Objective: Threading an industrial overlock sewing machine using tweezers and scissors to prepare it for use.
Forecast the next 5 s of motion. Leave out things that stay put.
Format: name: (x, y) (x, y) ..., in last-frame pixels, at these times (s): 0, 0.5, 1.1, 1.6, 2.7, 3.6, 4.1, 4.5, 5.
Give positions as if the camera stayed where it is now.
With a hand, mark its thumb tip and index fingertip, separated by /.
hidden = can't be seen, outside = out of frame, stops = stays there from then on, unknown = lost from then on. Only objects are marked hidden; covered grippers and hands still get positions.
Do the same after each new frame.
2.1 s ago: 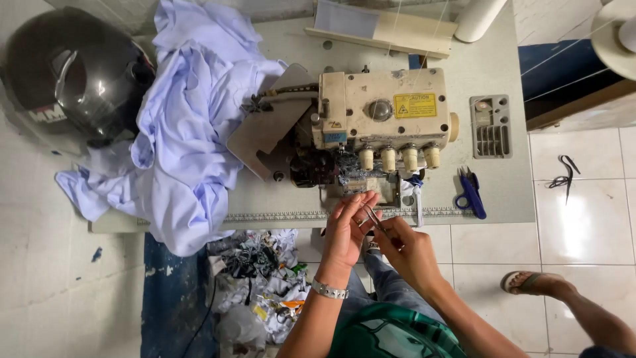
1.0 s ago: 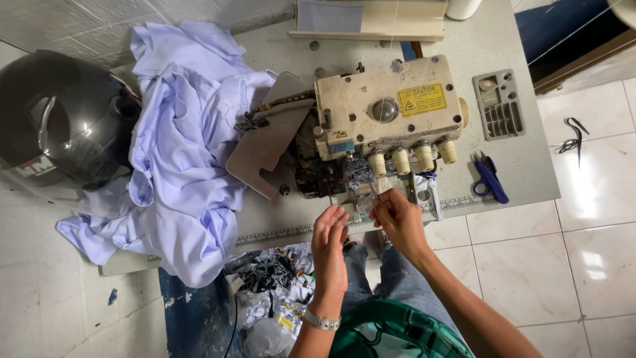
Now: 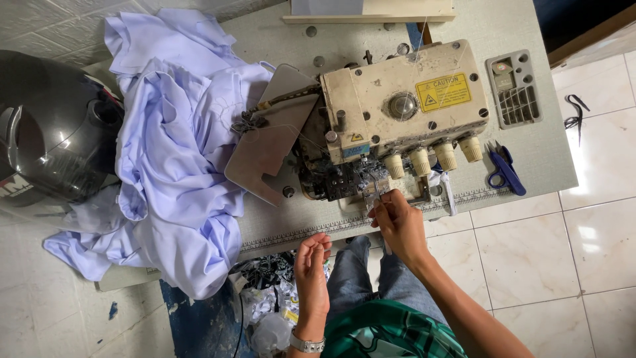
metal tweezers: (379, 193) (377, 193) (391, 225) (395, 220) (394, 215) (381, 186) stops
left hand: (320, 246)/(324, 237) (319, 244)/(325, 237) (374, 204)/(378, 203) (377, 202)/(381, 200) (376, 197)/(380, 200) (330, 250)/(336, 244) stops
right hand: (378, 206)/(379, 209) (376, 207)/(378, 210) (395, 243)/(400, 239) (402, 235)/(402, 226) (401, 226)/(400, 224) (382, 198)/(386, 201) stops

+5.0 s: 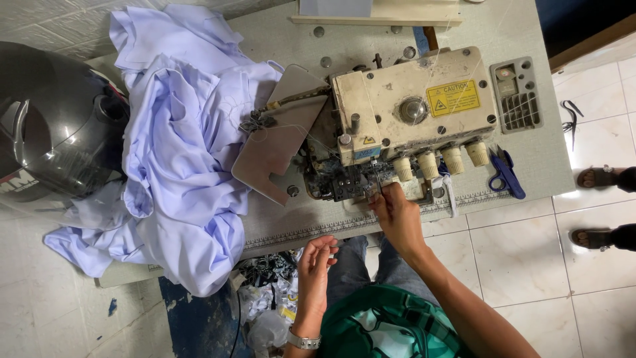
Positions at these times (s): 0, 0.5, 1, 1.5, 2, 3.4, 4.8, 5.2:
metal tweezers: (380, 186) (380, 186) (381, 185) (380, 183) (382, 182) (398, 182) (391, 179) (396, 195)
left hand: (327, 246)/(333, 241) (327, 247)/(333, 241) (326, 248)/(332, 242) (325, 249)/(331, 242) (326, 249)/(332, 242) (383, 240)/(392, 228) (343, 268)/(352, 257) (345, 264)/(353, 255)
right hand: (380, 197)/(383, 199) (379, 198)/(382, 198) (383, 196)/(385, 199) (382, 195)/(383, 198) (382, 195)/(386, 193) (398, 192)/(396, 183) (390, 189)/(385, 185) (401, 202)/(394, 199)

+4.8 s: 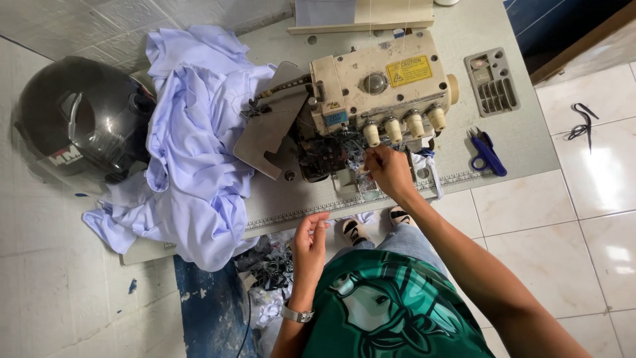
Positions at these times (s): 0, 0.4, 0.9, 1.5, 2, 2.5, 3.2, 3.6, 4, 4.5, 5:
metal tweezers: (369, 152) (372, 164) (375, 157) (355, 155) (352, 158) (349, 157) (365, 155) (359, 156) (361, 160) (371, 155) (383, 155)
white sewing thread: hidden hidden hidden hidden hidden (259, 107) (259, 107) (278, 117) (297, 126) (292, 115) (310, 127)
left hand: (321, 222)/(329, 215) (323, 221)/(332, 214) (338, 210)/(347, 203) (292, 184)/(303, 179) (283, 185)/(293, 182) (282, 181)/(292, 178) (318, 134)/(309, 132) (305, 120)/(299, 125) (287, 128)/(286, 133) (270, 104)/(268, 111) (293, 129)/(286, 118)
right hand: (368, 160)/(364, 159) (376, 170)/(371, 168) (377, 165)/(373, 164) (353, 163)/(353, 160) (351, 165)/(349, 164) (349, 163)/(349, 161) (364, 159)/(361, 162) (357, 160)/(356, 163) (360, 166)/(357, 169) (373, 159)/(372, 162) (384, 154)/(380, 156)

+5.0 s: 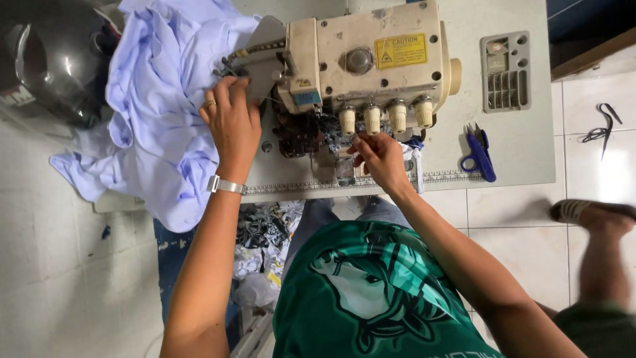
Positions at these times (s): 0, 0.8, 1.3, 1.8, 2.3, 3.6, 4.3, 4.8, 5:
metal tweezers: (356, 141) (356, 147) (372, 185) (464, 112) (356, 151) (361, 157) (359, 197) (344, 201) (343, 200)
white sewing thread: (273, 99) (258, 104) (258, 104) (331, 172) (316, 152) (325, 169) (336, 176) stops
left hand: (256, 99)/(247, 85) (265, 163)/(267, 158) (353, 176)/(354, 148) (348, 209)/(348, 210) (301, 182)/(312, 172) (329, 195)/(340, 191) (298, 188)/(329, 179) (312, 187)/(341, 180) (313, 187)/(341, 180)
right hand: (355, 141)/(353, 143) (361, 155)/(357, 153) (382, 196)/(377, 193) (458, 122)/(453, 127) (355, 167)/(355, 152) (366, 170)/(362, 161) (372, 210)/(366, 201) (361, 208)/(355, 205) (363, 206)/(356, 205)

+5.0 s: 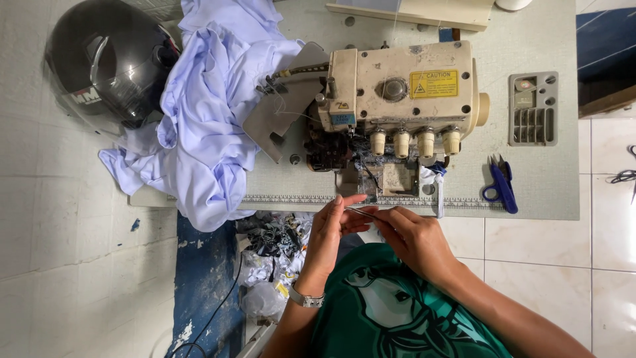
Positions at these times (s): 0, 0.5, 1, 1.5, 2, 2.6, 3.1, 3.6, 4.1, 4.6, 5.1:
metal tweezers: (364, 214) (379, 206) (379, 203) (378, 203) (379, 204) (372, 169) (368, 165) (361, 165) (354, 155) (352, 149) (350, 147)
white sewing thread: (358, 189) (366, 191) (362, 190) (362, 192) (363, 194) (367, 161) (362, 159) (355, 155) (342, 150) (324, 136) (307, 121)
left hand: (337, 199)/(363, 195) (350, 190)/(372, 191) (351, 187)/(370, 194) (356, 186)/(374, 195) (354, 187)/(374, 195) (333, 200)/(334, 187) (323, 207)/(329, 196) (317, 202)/(325, 194) (301, 161)/(308, 154) (321, 126)/(315, 125) (319, 123)/(310, 123)
right hand: (382, 221)/(375, 219) (391, 220)/(388, 219) (394, 212)/(390, 208) (397, 214)/(390, 210) (396, 213)/(391, 210) (376, 179)/(374, 177) (373, 172)/(371, 171) (358, 166)/(359, 166) (353, 157)/(356, 157) (352, 148)/(352, 155) (348, 150)/(348, 153)

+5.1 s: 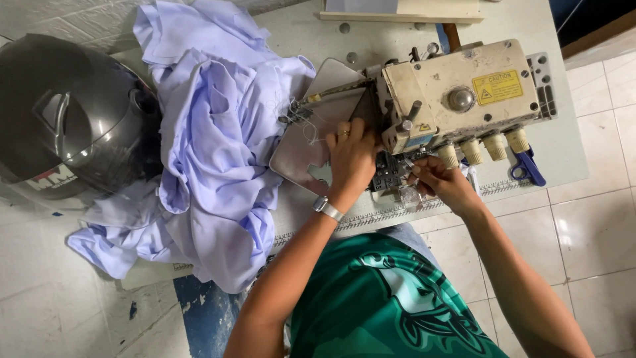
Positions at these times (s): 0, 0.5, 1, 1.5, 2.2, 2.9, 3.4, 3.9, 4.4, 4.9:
metal tweezers: (413, 165) (456, 207) (474, 201) (535, 164) hidden hidden (454, 187) (439, 190) (429, 174) (426, 173)
white sewing thread: (365, 149) (342, 137) (384, 155) (380, 149) (374, 141) (376, 147) (383, 152) (393, 154) stops
cream sewing machine handwheel: hidden hidden hidden hidden (524, 94) (514, 95) (539, 99) stops
left hand: (376, 147)/(368, 149) (286, 120)/(286, 119) (382, 154)/(374, 141) (396, 155)/(394, 156) (365, 139)/(362, 142) (362, 145)/(362, 143) (371, 152)/(372, 149) (380, 155)/(374, 154) (387, 154)/(382, 154) (380, 153)/(378, 153)
right hand: (414, 169)/(411, 172) (464, 219)/(455, 220) (482, 210)/(475, 210) (540, 176)/(531, 175) (523, 78)/(515, 108) (510, 76)/(499, 98) (468, 194)/(454, 192) (432, 175)/(423, 175) stops

